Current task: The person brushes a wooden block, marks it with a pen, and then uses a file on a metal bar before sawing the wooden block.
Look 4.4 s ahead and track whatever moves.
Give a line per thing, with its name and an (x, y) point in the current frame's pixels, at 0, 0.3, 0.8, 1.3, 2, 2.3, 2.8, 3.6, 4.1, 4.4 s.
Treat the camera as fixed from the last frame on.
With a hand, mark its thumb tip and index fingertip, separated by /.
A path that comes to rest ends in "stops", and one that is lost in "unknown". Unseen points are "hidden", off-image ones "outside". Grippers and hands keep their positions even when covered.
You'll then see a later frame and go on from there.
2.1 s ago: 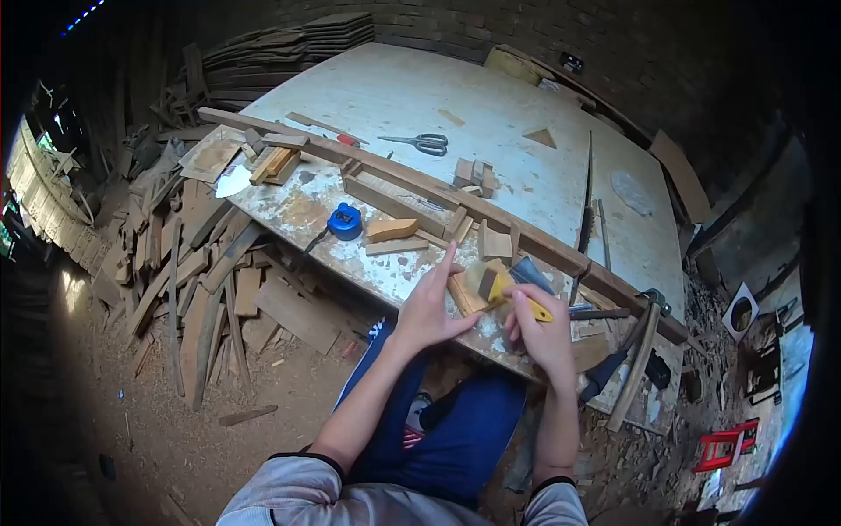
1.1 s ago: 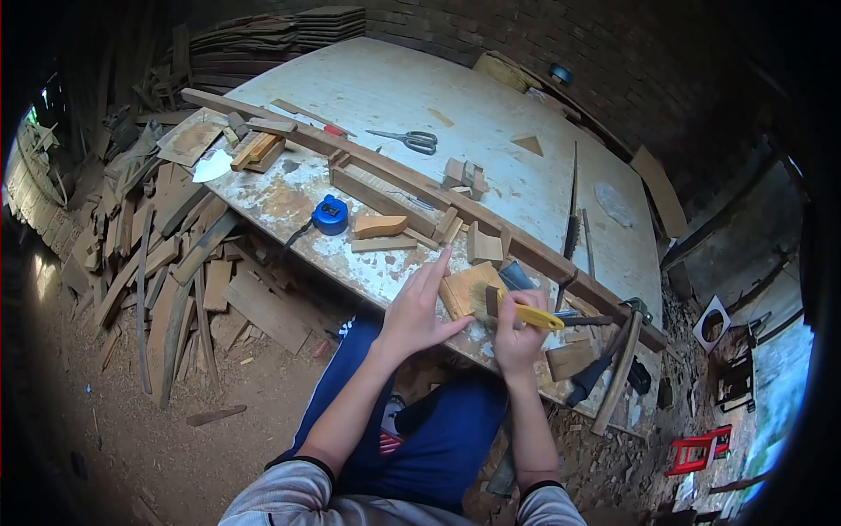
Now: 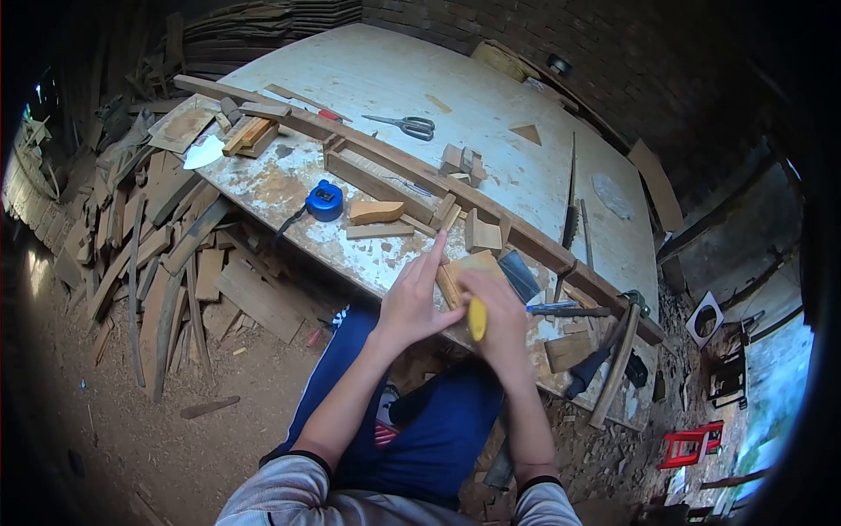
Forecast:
yellow-handled paintbrush: (476, 310) (466, 313) (475, 307) (479, 300) (486, 280) (488, 282) (485, 280) (496, 292) (491, 280) (481, 289)
carved square wooden block: (470, 277) (473, 276) (472, 276) (471, 277) (467, 277) (465, 279) (464, 280) (464, 280) (454, 273) (457, 260)
right hand: (471, 302)/(464, 279) (462, 301)/(455, 282) (472, 294)/(472, 280) (473, 296)/(469, 283) (474, 285)/(473, 270) (481, 284)/(476, 269) (477, 282)/(472, 270) (489, 289)/(488, 272) (475, 270)/(475, 251) (469, 280)/(465, 261)

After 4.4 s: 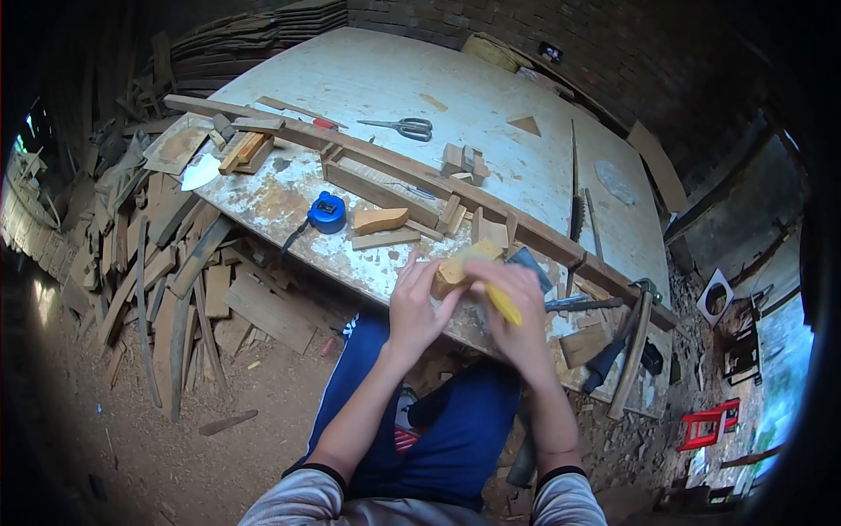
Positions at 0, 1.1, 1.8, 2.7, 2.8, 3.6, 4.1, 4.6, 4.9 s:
yellow-handled paintbrush: (493, 293) (471, 281) (464, 300) (478, 292) (479, 278) (492, 286) (475, 287) (448, 324) (456, 320)
carved square wooden block: (467, 264) (470, 260) (468, 261) (477, 264) (469, 267) (463, 266) (469, 284) (483, 277) (483, 276)
left hand: (457, 292)/(446, 262) (456, 287)/(444, 273) (458, 290)/(448, 268) (461, 292)/(456, 271) (464, 292)/(458, 271) (455, 286)/(444, 253) (469, 309)/(465, 260) (473, 314)/(434, 237) (475, 315)/(431, 237)
right hand: (480, 285)/(474, 266) (483, 285)/(475, 270) (483, 297)/(477, 282) (486, 292)/(480, 276) (491, 282)/(486, 266) (492, 288)/(487, 263) (485, 292)/(478, 273) (469, 316)/(459, 304) (472, 318)/(461, 297)

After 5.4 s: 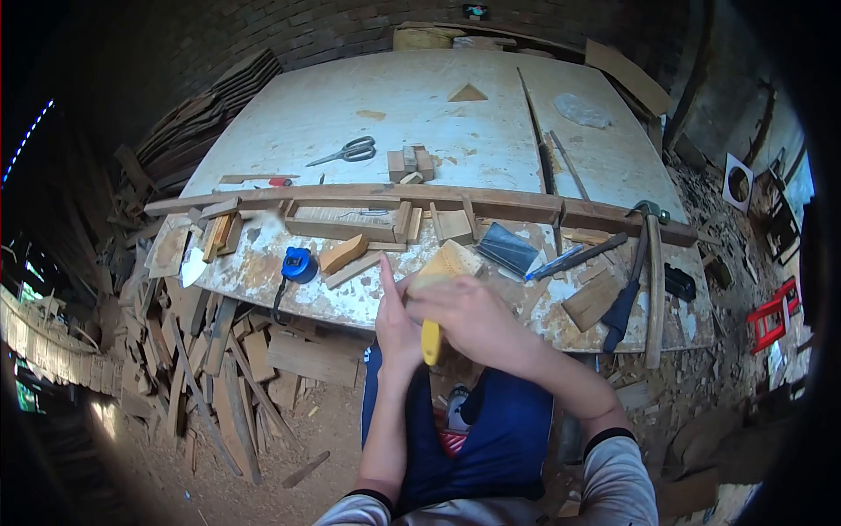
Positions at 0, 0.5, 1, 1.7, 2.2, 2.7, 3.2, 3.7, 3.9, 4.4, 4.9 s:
yellow-handled paintbrush: (431, 326) (437, 307) (444, 304) (461, 265) (453, 275) (435, 287) (424, 294) (433, 281) (423, 306) (434, 306) (417, 299)
right hand: (435, 323)/(419, 314) (442, 301)/(424, 286) (451, 300)/(428, 289) (467, 280)/(451, 268) (459, 294)/(440, 282) (437, 293)/(423, 282) (432, 302)/(412, 289) (438, 280)/(422, 271) (418, 307)/(410, 297) (429, 308)/(421, 297) (412, 298)/(401, 286)

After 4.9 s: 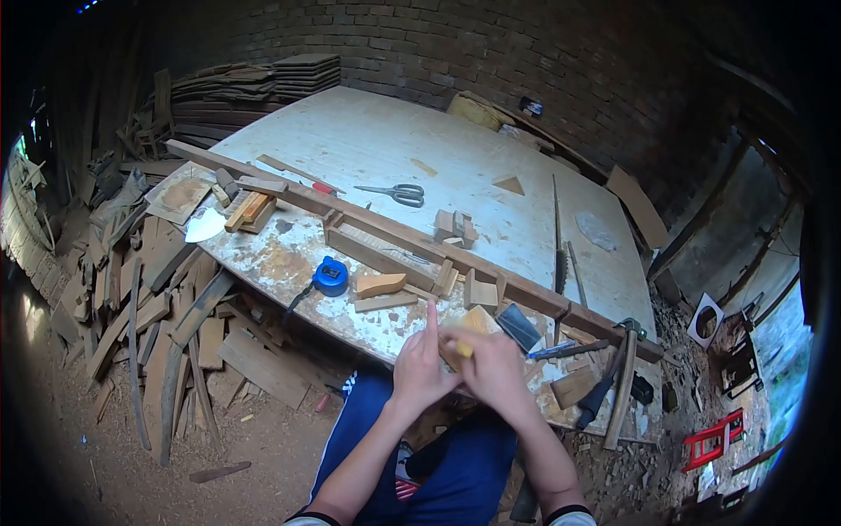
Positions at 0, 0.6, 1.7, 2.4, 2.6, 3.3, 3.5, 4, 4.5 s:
yellow-handled paintbrush: (460, 346) (463, 350) (498, 344) (505, 342) (506, 346) (507, 342) (495, 351) (498, 343) (487, 332)
left hand: (467, 366)/(427, 301) (464, 364)/(427, 301) (470, 364)/(456, 313) (452, 333)/(444, 308) (451, 331)/(443, 308) (456, 335)/(444, 310) (455, 335)/(444, 311) (457, 338)/(444, 311) (464, 355)/(423, 303)
right hand: (456, 344)/(447, 331) (468, 350)/(455, 334) (491, 352)/(488, 333) (480, 347)/(481, 328) (487, 346)/(488, 329) (493, 345)/(495, 331) (480, 357)/(482, 340) (490, 346)/(486, 331) (486, 340)/(473, 328)

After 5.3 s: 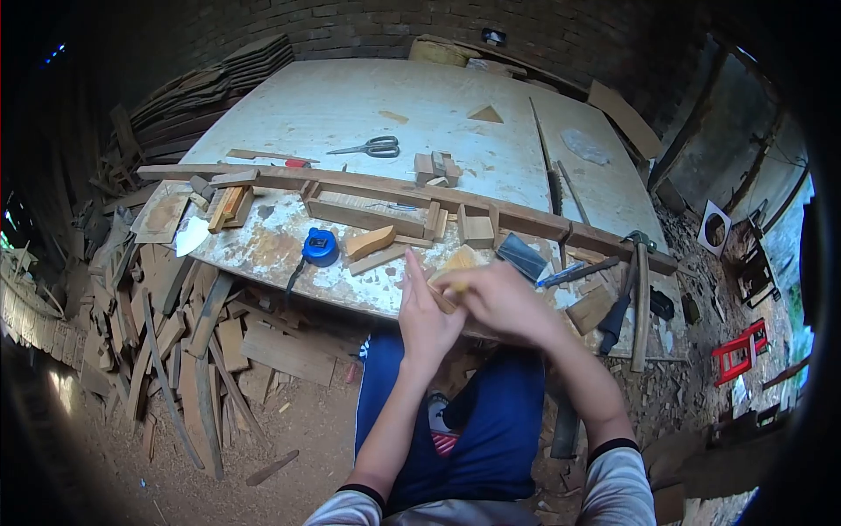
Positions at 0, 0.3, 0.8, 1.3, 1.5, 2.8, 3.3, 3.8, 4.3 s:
yellow-handled paintbrush: (455, 285) (484, 246) (493, 257) (475, 297) (471, 308) (488, 266) (512, 265) (508, 286) (501, 271)
carved square wooden block: (455, 275) (464, 282) (482, 291) (487, 281) (488, 280) (475, 290) (496, 286) (501, 292) (490, 292)
left hand: (467, 294)/(403, 250) (478, 297)/(420, 246) (488, 306)/(438, 259) (484, 304)/(423, 255) (486, 303)/(425, 254) (486, 304)/(429, 255) (481, 315)/(484, 280) (496, 325)/(486, 272) (490, 314)/(444, 253)
right hand: (458, 283)/(448, 276) (477, 249)/(468, 240) (497, 275)/(483, 267) (485, 292)/(471, 281) (483, 293)/(469, 279) (494, 272)/(482, 260) (524, 277)/(512, 265) (517, 300)/(510, 291) (499, 295)/(491, 282)

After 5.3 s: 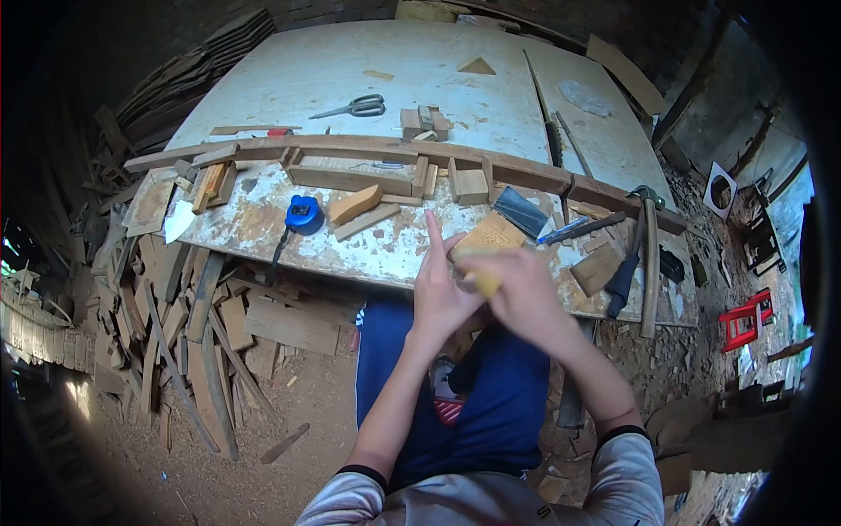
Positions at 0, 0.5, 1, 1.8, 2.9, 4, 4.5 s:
yellow-handled paintbrush: (478, 277) (489, 286) (476, 270) (484, 264) (486, 267) (530, 272) (526, 276)
left hand: (487, 281)/(420, 214) (491, 281)/(422, 213) (489, 278)/(419, 210) (487, 277)/(421, 212) (489, 277)/(417, 211) (490, 276)/(490, 238) (497, 310)/(498, 284)
right hand: (485, 270)/(474, 254) (489, 274)/(478, 260) (484, 260)/(463, 249) (491, 259)/(473, 243) (483, 254)/(473, 243) (528, 269)/(526, 244) (523, 274)/(522, 254)

